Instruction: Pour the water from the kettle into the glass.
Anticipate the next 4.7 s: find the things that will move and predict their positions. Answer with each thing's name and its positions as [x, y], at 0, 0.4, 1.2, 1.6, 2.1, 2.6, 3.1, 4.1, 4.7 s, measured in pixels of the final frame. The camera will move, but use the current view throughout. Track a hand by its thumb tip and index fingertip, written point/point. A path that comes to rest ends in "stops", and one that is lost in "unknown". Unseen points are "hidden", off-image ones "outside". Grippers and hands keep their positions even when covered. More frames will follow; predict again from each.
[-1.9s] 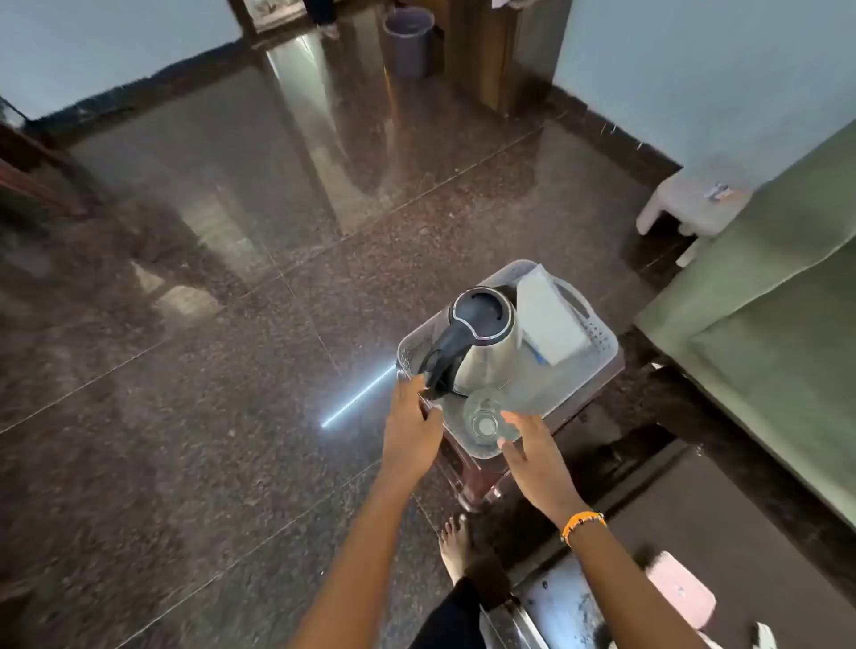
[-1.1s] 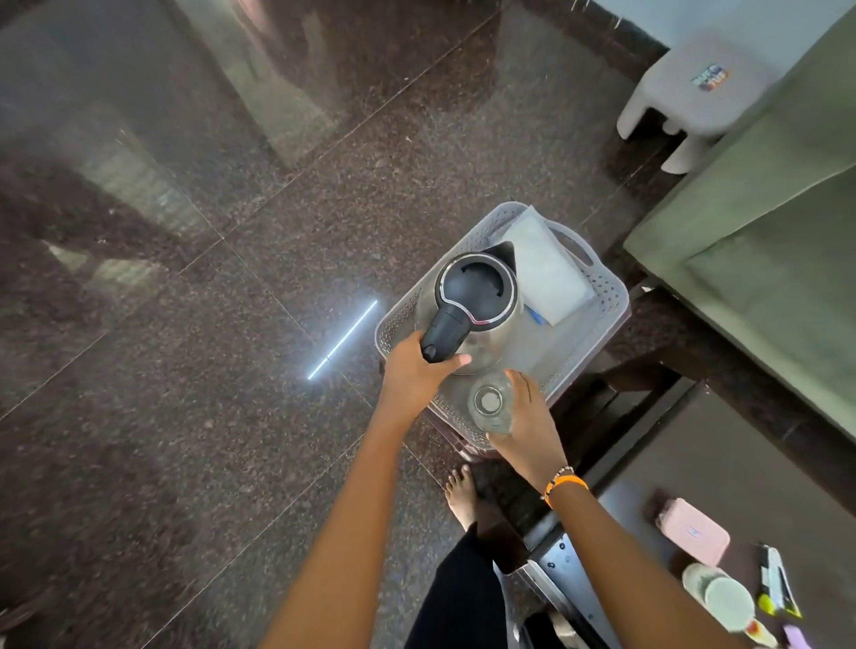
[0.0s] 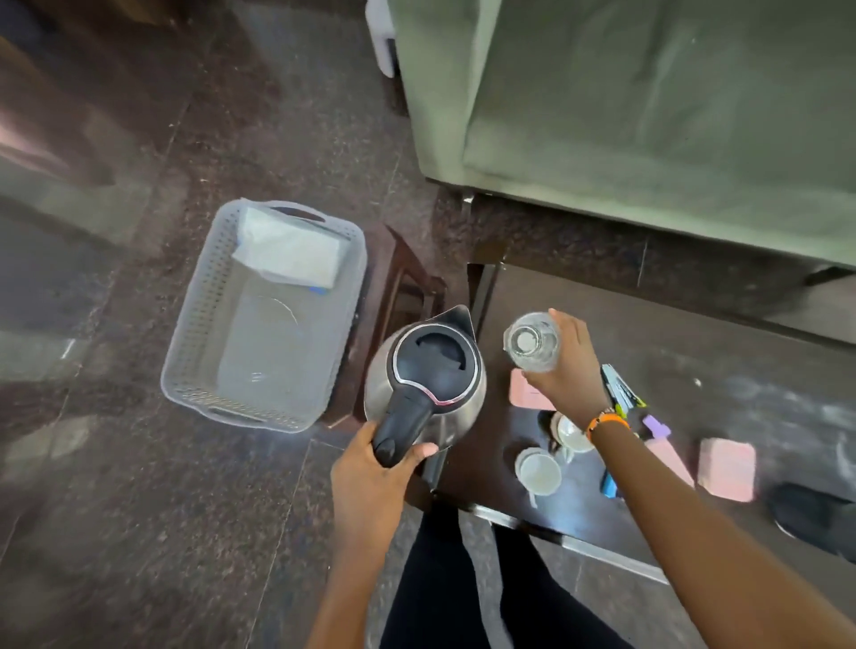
steel electric kettle: [427, 381] [452, 398] [489, 423] [505, 423] [520, 431] [523, 432] [518, 439] stops
clear drinking glass: [532, 341] [533, 348] [548, 381] stops
left hand: [434, 441]/[402, 424] [463, 438]/[435, 434] [516, 448]/[473, 454] [518, 437]/[493, 454] [536, 422]/[513, 442] [542, 423]/[517, 444] [539, 429]/[514, 452] stops
right hand: [525, 368]/[545, 318] [529, 376]/[547, 326] [563, 407]/[565, 356] [561, 396]/[559, 356] stops

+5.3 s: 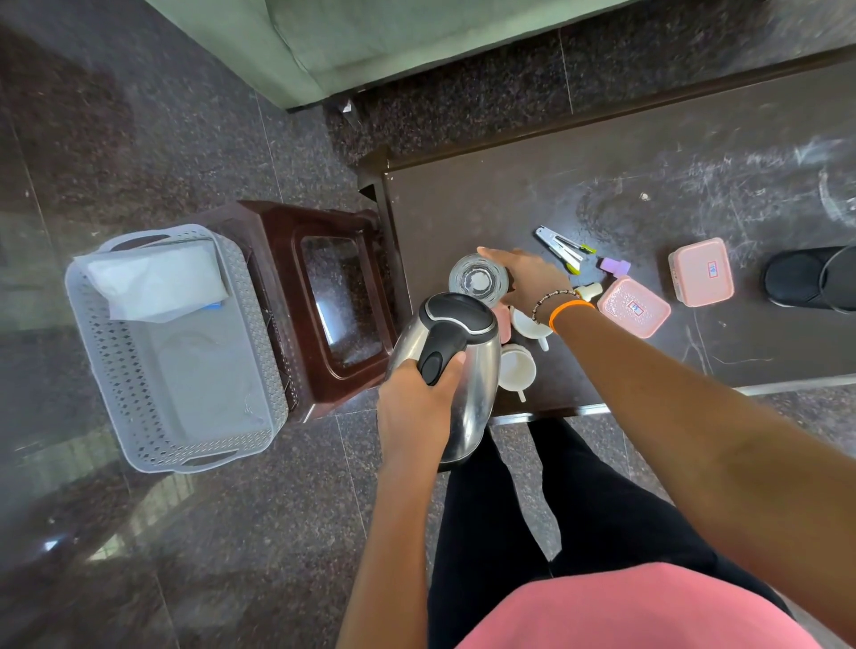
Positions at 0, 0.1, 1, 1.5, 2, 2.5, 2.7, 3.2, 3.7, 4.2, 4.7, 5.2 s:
left hand: [456, 351]/[440, 384] [459, 351]/[441, 383] [460, 348]/[434, 374] [458, 345]/[431, 371] [458, 346]/[430, 369] [459, 344]/[431, 367] [459, 343]/[430, 368] [462, 339]/[431, 364] [463, 339]/[433, 363] [461, 335]/[432, 363] stops

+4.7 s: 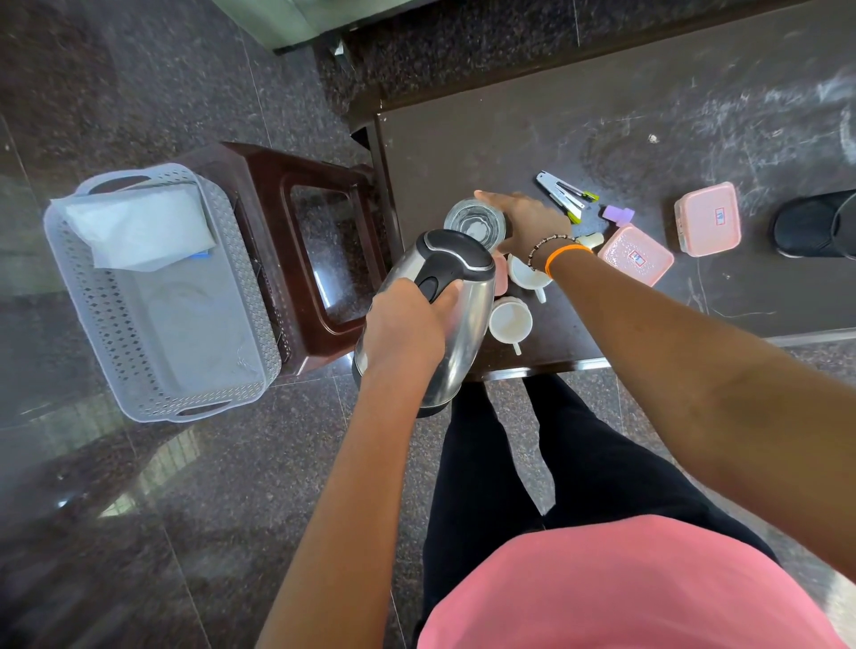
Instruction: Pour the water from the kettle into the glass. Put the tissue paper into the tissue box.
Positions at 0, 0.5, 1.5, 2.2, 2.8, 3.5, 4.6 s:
steel electric kettle: [428, 317] [426, 316] [427, 315] [431, 313] [439, 307] [404, 326] [175, 309]
clear drinking glass: [475, 223] [476, 223] [476, 223] [476, 222] [473, 226] [444, 242] [361, 287]
left hand: [455, 272]/[423, 302] [457, 271]/[425, 301] [458, 267]/[428, 300] [457, 265]/[429, 300] [450, 317]/[421, 340] [364, 414]/[343, 407] [112, 405]/[97, 404]
right hand: [492, 239]/[478, 193] [492, 238]/[478, 192] [494, 238]/[478, 191] [497, 239]/[479, 192] [495, 239]/[477, 191] [450, 261]/[442, 233] [234, 290]/[223, 276]

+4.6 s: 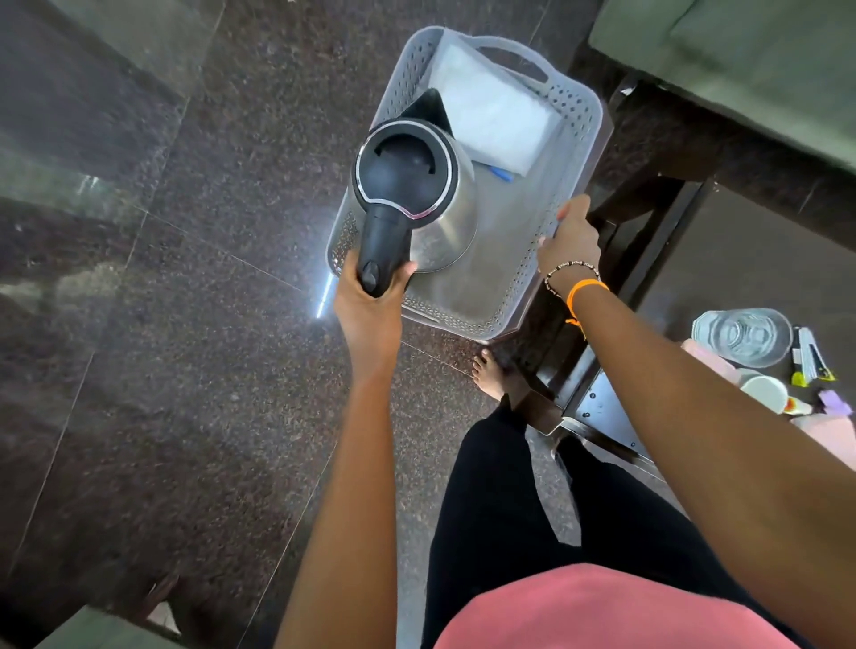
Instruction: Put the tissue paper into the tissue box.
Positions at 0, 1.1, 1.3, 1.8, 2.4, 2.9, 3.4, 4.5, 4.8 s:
steel electric kettle: [415, 194] [383, 197] stops
clear drinking glass: [744, 336] [770, 341] [816, 349] outside outside outside stops
clear zip bag with blue seal: [492, 110] [492, 110] [492, 110] [492, 110] [492, 110] [492, 110] [492, 110] [610, 222] [755, 357]
left hand: [417, 261]/[388, 245] [724, 382]/[740, 375] [770, 391]/[789, 381] outside outside [765, 366]/[780, 349] [523, 284]/[526, 265] [667, 250]/[656, 268] [805, 415]/[816, 418]
right hand: [548, 235]/[562, 218] [735, 367]/[766, 309] [779, 374]/[818, 319] outside outside [800, 350]/[778, 332] [560, 226]/[533, 199] [685, 303]/[682, 272] [851, 450]/[843, 429]

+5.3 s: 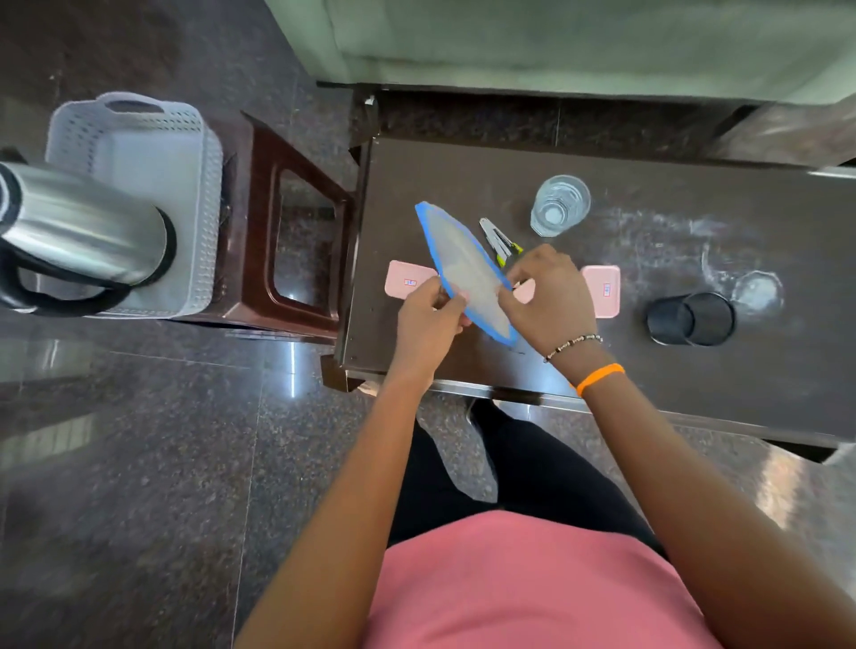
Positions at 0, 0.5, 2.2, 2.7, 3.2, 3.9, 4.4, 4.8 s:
clear zip bag with blue seal: [465, 272] [499, 261] [601, 302] [584, 298] [574, 304] [504, 297] [596, 330] [581, 318]
white tissue paper: hidden hidden hidden hidden hidden [659, 232] [582, 299] [688, 313]
left hand: [461, 292]/[467, 296] [515, 302]/[516, 311] [503, 266]/[525, 257] [503, 277]/[515, 270] [496, 277]/[500, 280] [445, 296]/[476, 278] [565, 283]/[568, 288] [550, 309]/[563, 293]
right hand: [503, 289]/[510, 289] [542, 295]/[518, 292] unknown

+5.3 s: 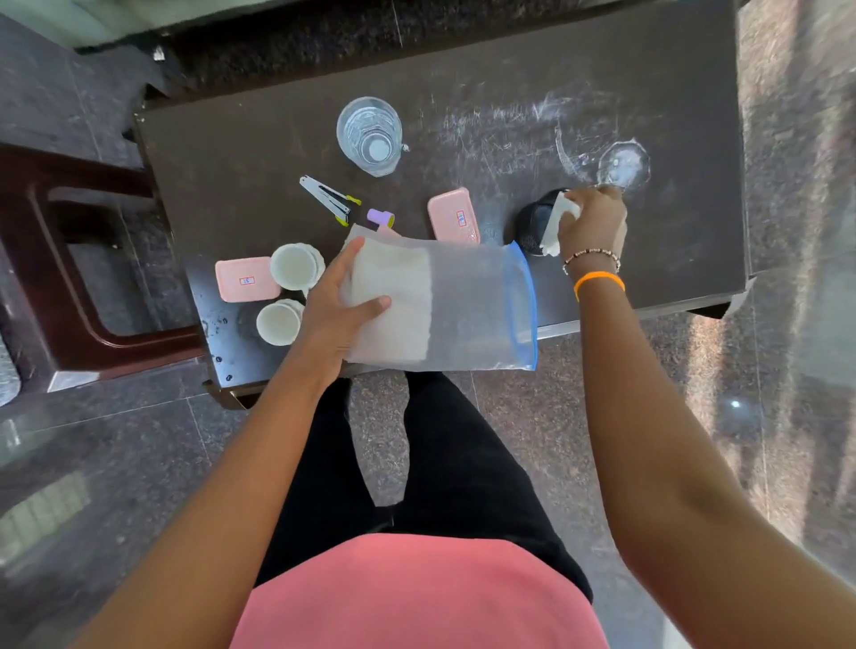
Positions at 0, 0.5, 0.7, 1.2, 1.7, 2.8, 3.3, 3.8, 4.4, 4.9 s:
clear zip bag with blue seal: [439, 302] [431, 312] [437, 312] [427, 277] [413, 314] [447, 313] stops
white tissue paper: [559, 222] [559, 222] [555, 221] [558, 220] [558, 220] [558, 220] [558, 220] [529, 184] [429, 127] [424, 114]
black mesh holder cup: [542, 225] [542, 225] [542, 225] [542, 225] [542, 225] [542, 225] [542, 225] [524, 180] [428, 121] [430, 112]
left hand: [392, 300]/[366, 238] [384, 309]/[353, 246] [391, 308]/[362, 244] [383, 295]/[338, 263] [310, 295]/[326, 296] [395, 337]/[398, 331] [421, 308]/[431, 307] [411, 276]/[422, 274] [363, 256]/[373, 247] [345, 273]/[354, 264]
right hand: [578, 212]/[573, 191] [571, 222]/[585, 206] [573, 223]/[580, 206] [579, 230]/[561, 236] [450, 308]/[475, 276] [491, 291]/[496, 262] [515, 253]/[526, 225] [518, 216]/[557, 144] [428, 159]/[447, 85] [415, 155]/[444, 83]

